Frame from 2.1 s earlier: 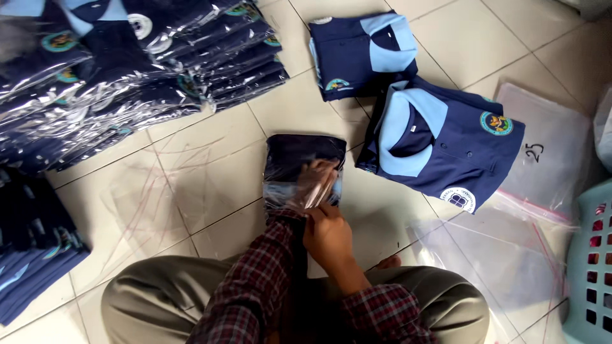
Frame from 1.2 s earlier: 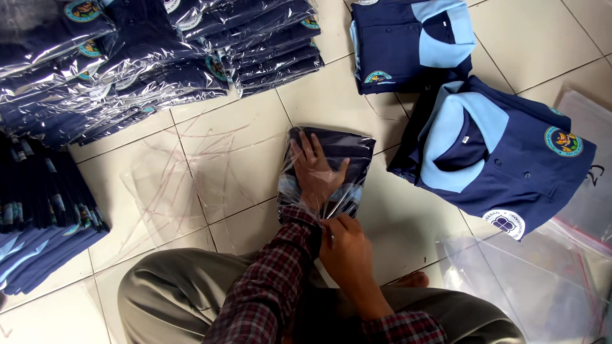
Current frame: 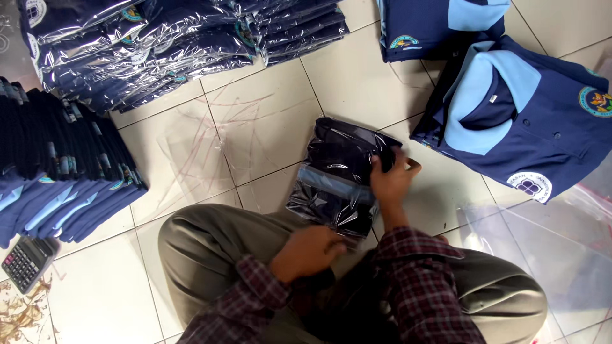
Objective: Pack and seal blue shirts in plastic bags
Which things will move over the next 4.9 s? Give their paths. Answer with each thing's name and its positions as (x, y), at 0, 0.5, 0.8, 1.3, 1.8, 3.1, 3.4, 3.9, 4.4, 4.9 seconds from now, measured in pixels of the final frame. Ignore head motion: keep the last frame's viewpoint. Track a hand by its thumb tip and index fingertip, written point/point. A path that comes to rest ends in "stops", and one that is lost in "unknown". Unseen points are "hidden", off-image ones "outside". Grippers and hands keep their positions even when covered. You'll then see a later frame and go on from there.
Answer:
navy polo shirt in clear plastic bag: (341, 179) (358, 172) (347, 161) (337, 168) (339, 192) (342, 187) stops
left hand: (341, 245)/(336, 236) (313, 187)/(291, 157) (301, 170)/(288, 162) (321, 187)/(323, 153) (326, 130)/(331, 124) (390, 125)/(389, 128) (391, 123)/(391, 124) (390, 131)/(392, 128) (395, 131)/(390, 129) (392, 122)/(388, 121)
right hand: (373, 159)/(395, 150) (406, 152)/(406, 157) (368, 193)/(368, 191) (363, 196)/(367, 181) (361, 190)/(373, 194) (383, 134)/(390, 131) (390, 133)/(392, 130) (395, 133)/(393, 133) stops

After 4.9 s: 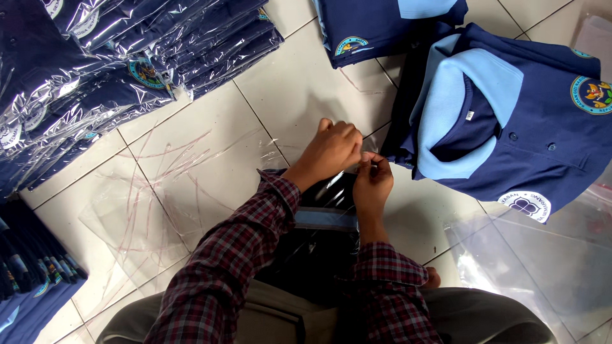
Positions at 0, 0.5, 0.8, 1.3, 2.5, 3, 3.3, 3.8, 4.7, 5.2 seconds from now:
thin adhesive backing strip: (325, 149) (242, 110) (111, 108) hidden hidden hidden hidden hidden hidden hidden
left hand: (357, 144)/(353, 144) (205, 79)/(204, 77) (65, 94)/(67, 93) (82, 232)/(73, 224) (275, 160)/(274, 153) (260, 145)/(268, 161) (270, 166)/(270, 161) (262, 187)/(260, 172) (297, 205)/(299, 178) (312, 210)/(310, 180)
right hand: (367, 157)/(364, 156) (372, 156)/(369, 157) (374, 156)/(371, 158) (364, 159)/(371, 155) (368, 172)/(368, 166) (371, 164)/(371, 166) (369, 177)/(371, 168) (373, 192)/(380, 170) (332, 211)/(333, 185) (317, 212)/(320, 185)

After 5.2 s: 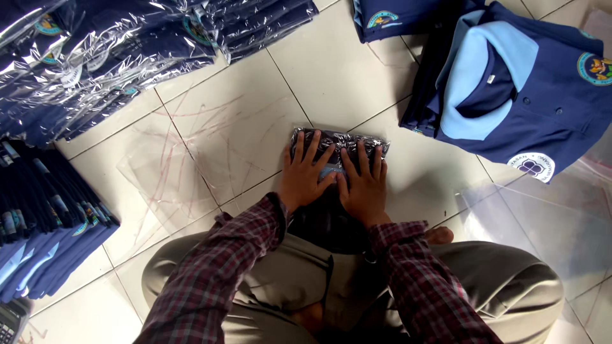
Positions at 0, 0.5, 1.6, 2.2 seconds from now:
navy polo shirt in clear plastic bag: (335, 189) (332, 177) (339, 177) outside
left hand: (334, 175)/(334, 147) (298, 160)/(285, 149) (318, 161)/(301, 151) outside
right hand: (338, 177)/(342, 153) (376, 160)/(387, 149) (342, 177)/(351, 150) (378, 174)/(386, 156)

